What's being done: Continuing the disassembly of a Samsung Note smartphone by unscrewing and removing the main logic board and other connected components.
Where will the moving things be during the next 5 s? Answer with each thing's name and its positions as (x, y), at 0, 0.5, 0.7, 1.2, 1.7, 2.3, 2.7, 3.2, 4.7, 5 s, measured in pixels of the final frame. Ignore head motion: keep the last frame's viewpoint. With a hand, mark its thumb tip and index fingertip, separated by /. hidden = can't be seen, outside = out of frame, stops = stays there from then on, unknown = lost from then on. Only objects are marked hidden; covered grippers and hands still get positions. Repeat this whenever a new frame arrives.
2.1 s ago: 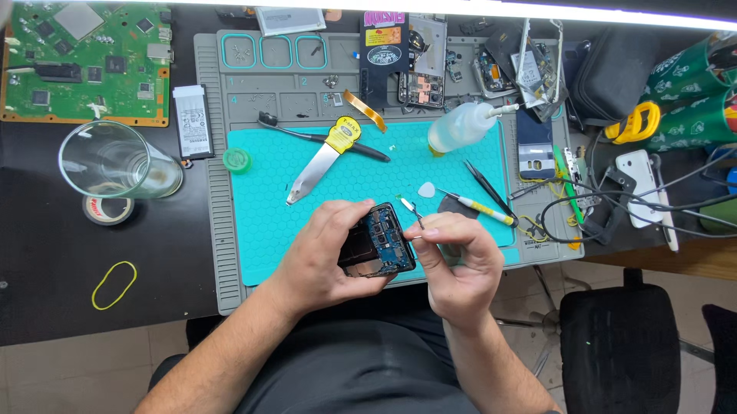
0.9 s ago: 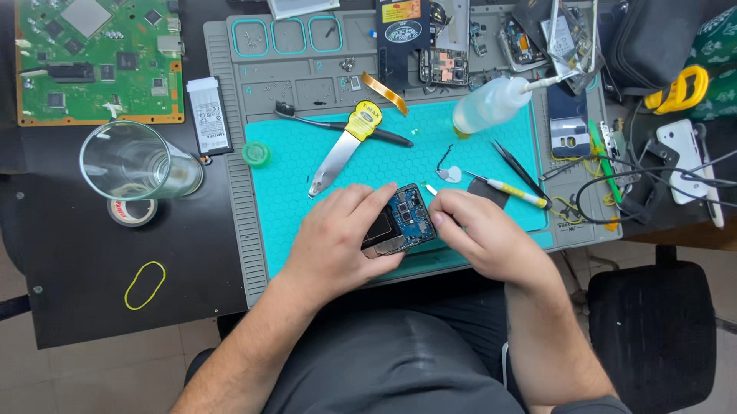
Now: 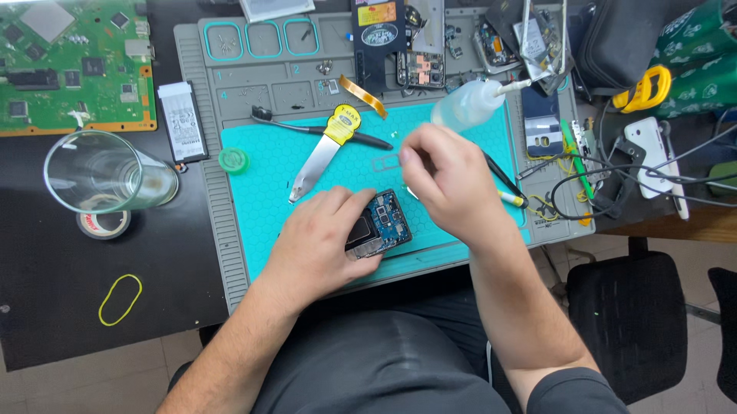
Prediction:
opened Samsung smartphone: (364, 228) (362, 229) (362, 230) (363, 230) (363, 230) (364, 233) (371, 260) (372, 255) (365, 250) (363, 251)
orange flex cable: (363, 95) (363, 95) (363, 95) (365, 113) stops
left hand: (386, 254)/(373, 195) (374, 258)/(371, 197) (372, 257)/(372, 198) (381, 261)/(373, 197) (378, 261)/(372, 198) (381, 262)/(374, 197) (394, 282)/(368, 222) (391, 286)/(366, 217) (363, 228)/(375, 223) (360, 230)/(376, 220)
right hand: (406, 148)/(407, 161) (344, 23)/(370, 54) (377, 50)/(375, 64) (391, 145)/(386, 130) (379, 101)/(370, 92) (413, 184)/(404, 179) (389, 316)/(396, 254) (383, 304)/(393, 252) (378, 254)/(380, 194) (370, 256)/(375, 194)

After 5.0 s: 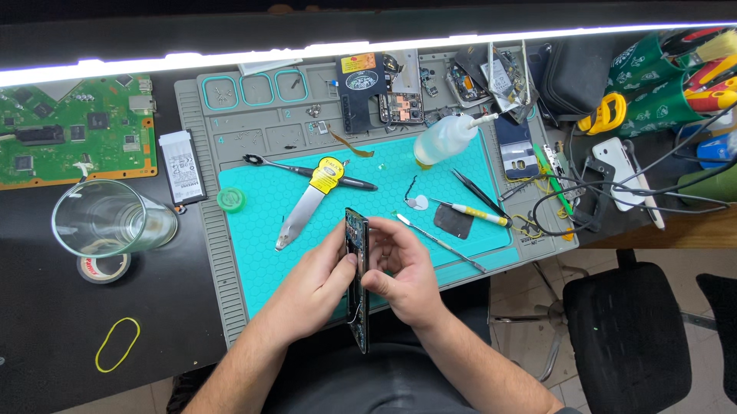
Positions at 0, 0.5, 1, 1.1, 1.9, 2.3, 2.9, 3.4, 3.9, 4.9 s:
opened Samsung smartphone: (358, 277) (359, 276) (372, 264) (372, 265) (370, 265) (369, 264) (368, 263) (368, 264) (368, 266) (356, 252)
left hand: (354, 256)/(368, 246) (352, 254)/(360, 216) (353, 259)/(361, 241) (355, 258)/(363, 235) (356, 255)/(364, 225) (355, 254)/(363, 220) (356, 254)/(363, 219) (355, 254)/(362, 217) (351, 254)/(362, 219) (341, 250)/(335, 216)
right hand: (365, 281)/(366, 222) (360, 274)/(367, 218) (399, 230)/(380, 212) (401, 233)/(381, 213) (401, 236)/(378, 214) (401, 234)/(379, 213) (401, 235)/(378, 213) (400, 235)/(378, 213) (399, 236)/(379, 215) (403, 239)/(395, 205)

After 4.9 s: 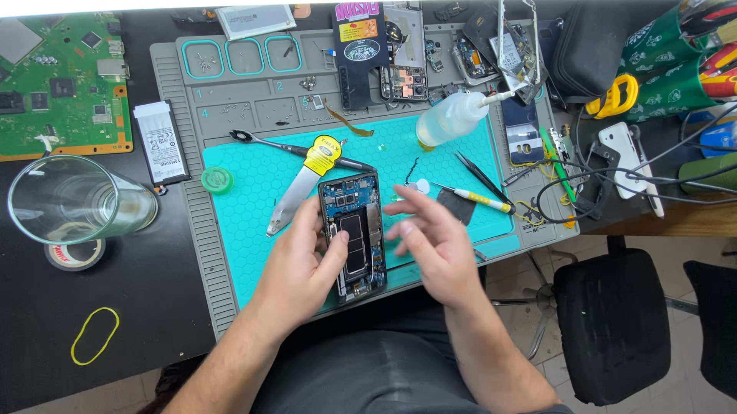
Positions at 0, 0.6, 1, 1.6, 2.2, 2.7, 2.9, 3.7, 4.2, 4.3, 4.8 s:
opened Samsung smartphone: (354, 238) (365, 243) (364, 241) (370, 214) (366, 213) (366, 214) (366, 214) (365, 214) (366, 215) (365, 214) (363, 200)
yellow precision screwdriver: (477, 198) (483, 192) (489, 246) (433, 257) (430, 251) (422, 260) (414, 262) (414, 259) (415, 257) (418, 257) (430, 195)
left hand: (338, 236)/(331, 199) (357, 241)/(344, 190) (385, 296)/(366, 217) (361, 282)/(357, 254) (365, 278)/(357, 257) (361, 280)/(355, 260) (360, 281)/(354, 260) (360, 277)/(351, 257) (363, 279)/(356, 259) (367, 277)/(359, 255) (366, 258)/(359, 238)
right hand: (404, 225)/(396, 189) (487, 199)/(490, 193) (501, 249)/(506, 244) (423, 265)/(436, 240) (418, 257)/(428, 235) (411, 267)/(417, 244) (405, 269)/(408, 247) (393, 284)/(381, 272) (409, 264)/(403, 242) (417, 258)/(413, 233) (423, 176)/(429, 146)

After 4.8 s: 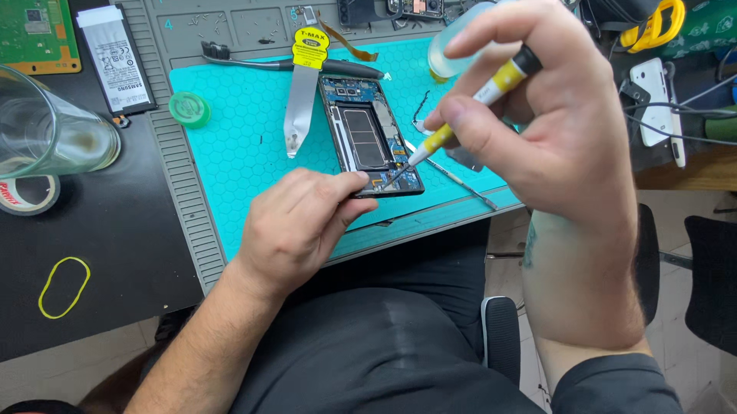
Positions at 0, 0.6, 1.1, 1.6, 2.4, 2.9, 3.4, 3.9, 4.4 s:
yellow precision screwdriver: (458, 121) (441, 171) (410, 205) (405, 204) (397, 201) (401, 200) (403, 200) (406, 196) (411, 198)
left hand: (370, 205)/(362, 182) (378, 220)/(375, 199) (371, 211)/(356, 210) (361, 210)/(360, 197) (361, 211)/(360, 198) (362, 211)/(361, 198) (362, 210)/(361, 197) (356, 210)/(365, 172) (359, 210)/(365, 171)
right hand: (449, 98)/(461, 53) (429, 156)/(434, 128) (409, 214)/(406, 198) (397, 213)/(391, 195) (401, 210)/(402, 198) (401, 204)/(405, 192) (415, 199)/(397, 187) (403, 198)/(410, 177) (398, 209)/(414, 183)

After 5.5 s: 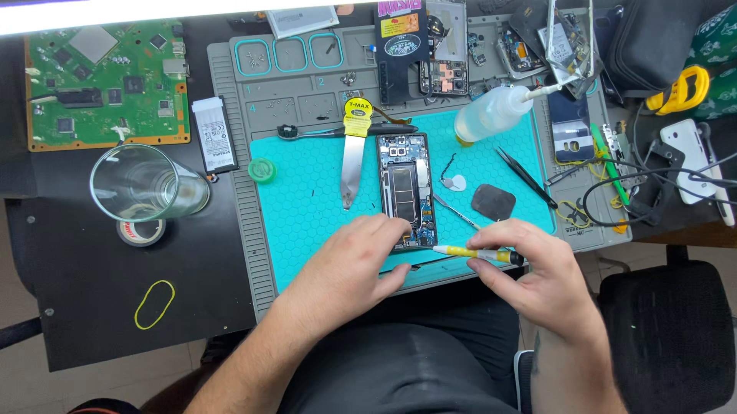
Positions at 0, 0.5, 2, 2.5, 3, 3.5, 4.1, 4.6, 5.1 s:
yellow precision screwdriver: (470, 252) (475, 233) hidden hidden hidden hidden hidden hidden hidden
silver battery with black perforated strip: hidden hidden (411, 185) (428, 193) stops
left hand: (401, 269)/(408, 234) (362, 147)/(355, 113) (379, 173)/(399, 166) (414, 190)/(409, 214) (416, 197)/(407, 219) stops
right hand: (476, 260)/(471, 244) (480, 240)/(502, 242) (434, 217)/(428, 210) (438, 233)/(437, 219) (452, 237)/(443, 218) stops

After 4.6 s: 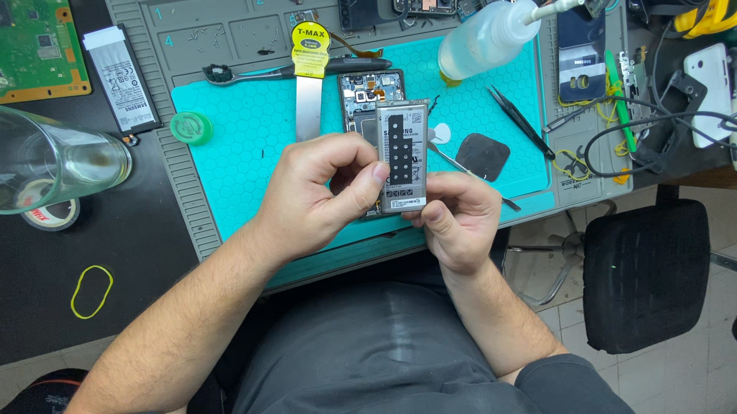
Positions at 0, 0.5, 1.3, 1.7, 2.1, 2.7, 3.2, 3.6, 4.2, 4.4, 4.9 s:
right hand: (429, 205)/(421, 180) (427, 205)/(419, 181) (427, 206)/(420, 183) (426, 204)/(420, 182) (426, 205)/(419, 182) (424, 201)/(418, 179) (420, 199)/(416, 178) (414, 207)/(415, 177) (423, 197)/(408, 177) (423, 198)/(406, 181) (421, 198)/(404, 182)

